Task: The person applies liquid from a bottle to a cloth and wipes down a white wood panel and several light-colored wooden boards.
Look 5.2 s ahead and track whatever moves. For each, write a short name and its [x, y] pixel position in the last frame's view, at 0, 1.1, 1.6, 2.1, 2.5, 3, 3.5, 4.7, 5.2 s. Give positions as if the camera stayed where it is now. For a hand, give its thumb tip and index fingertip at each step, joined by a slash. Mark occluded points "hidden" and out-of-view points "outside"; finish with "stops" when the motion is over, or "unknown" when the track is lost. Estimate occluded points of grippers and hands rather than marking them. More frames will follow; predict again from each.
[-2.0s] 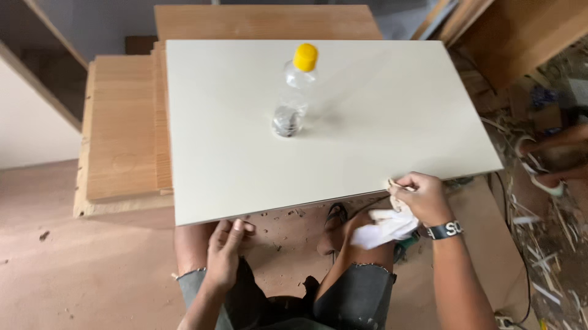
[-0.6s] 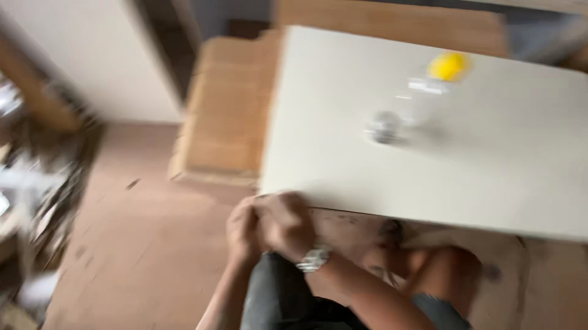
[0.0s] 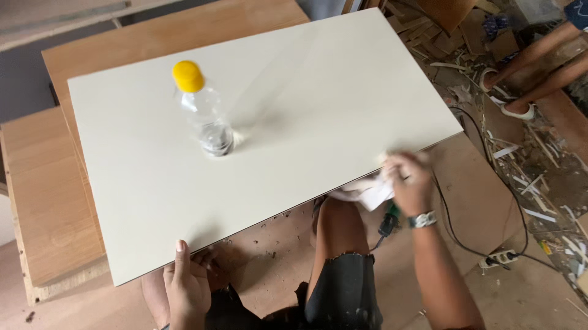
clear plastic bottle with yellow cap: [203, 112] [203, 112] [203, 112] [203, 112] [203, 112] [203, 112] [203, 112] [255, 267] [253, 276]
white cloth rag: [371, 187] [331, 221] [299, 291] [282, 311] [309, 289] [282, 272] [295, 270] [322, 280] [322, 285]
white wood panel: [257, 139] [212, 148] stops
left hand: [180, 243]/[198, 237] [156, 300]/[172, 301] [285, 288]/[284, 286] [292, 306]/[285, 313] [307, 307]/[301, 276] [312, 303]/[302, 305] [230, 266]/[215, 228] [253, 285]/[267, 234] [229, 271]/[271, 238]
right hand: [392, 166]/[387, 161] [348, 204]/[346, 203] [315, 261]/[310, 267] [299, 298]/[293, 286] [317, 285]/[320, 281] [315, 266]/[308, 258] [321, 271]/[320, 266] [338, 259]/[327, 229] [335, 263]/[327, 236]

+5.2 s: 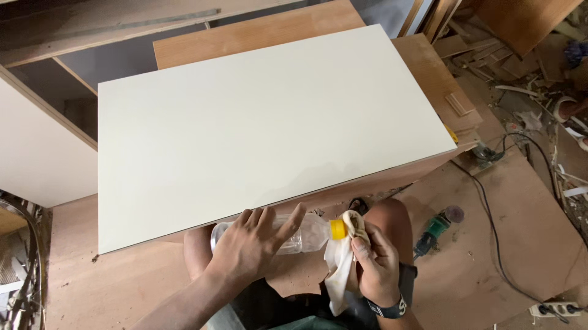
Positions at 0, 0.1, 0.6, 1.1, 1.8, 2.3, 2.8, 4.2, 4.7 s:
clear plastic bottle with yellow cap: [283, 235] [282, 232] [275, 224] [275, 223] [232, 156] [212, 144] [230, 127] stops
white cloth rag: [342, 259] [340, 259] [332, 263] [331, 260] [362, 234] [357, 228] [348, 197] [348, 187] [303, 217]
left hand: [263, 229]/[302, 204] [260, 226]/[303, 204] [266, 213]/[301, 200] [265, 214]/[298, 203] [267, 175]/[233, 141] [245, 150]/[195, 127] [260, 158]/[224, 146] [356, 260]/[356, 226] [292, 199]/[295, 185]
right hand: [357, 240]/[353, 219] [356, 239]/[351, 219] [350, 227]/[340, 215] [345, 229]/[333, 218] [377, 214]/[364, 198] [359, 201]/[361, 215] [336, 186]/[335, 177] [362, 183]/[350, 170] [313, 210]/[293, 201]

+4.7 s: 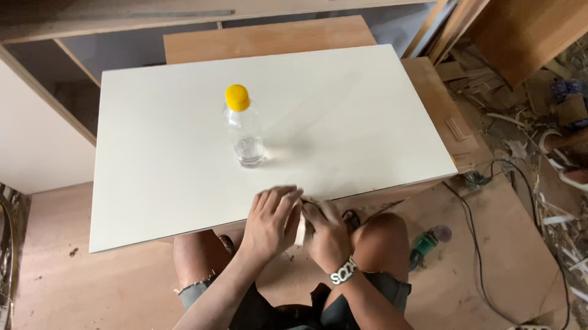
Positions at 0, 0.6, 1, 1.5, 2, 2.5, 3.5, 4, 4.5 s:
white cloth rag: [304, 223] [385, 196] [329, 210] [359, 204] [393, 192] [363, 206] [401, 195] [371, 208] [374, 199]
left hand: [297, 204]/[301, 191] [306, 212]/[293, 177] [286, 204]/[293, 171] stops
right hand: [314, 217]/[296, 207] [398, 186]/[398, 174] [349, 203]/[346, 184] [331, 204]/[327, 193] [400, 185]/[408, 171] [394, 191]/[397, 176] [372, 199]/[373, 196] [402, 185]/[402, 173] [392, 186]/[389, 175]

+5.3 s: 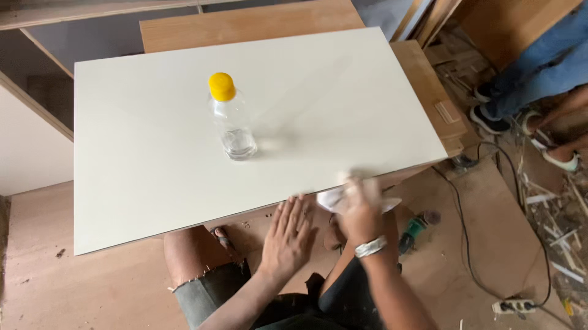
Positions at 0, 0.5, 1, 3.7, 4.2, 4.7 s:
clear plastic bottle with yellow cap: [231, 119] [231, 119] [231, 119] [157, 326] outside outside
white cloth rag: [342, 195] [327, 185] [380, 166] [404, 151] [126, 243] [344, 176]
left hand: [316, 233]/[311, 203] [273, 232]/[278, 228] [231, 242]/[236, 224] [168, 315]/[173, 289] outside outside/[122, 325]
right hand: [361, 191]/[356, 172] [308, 193]/[294, 178] [373, 122]/[378, 114] [384, 100]/[384, 108] [77, 247]/[43, 218] [342, 176]/[339, 168]

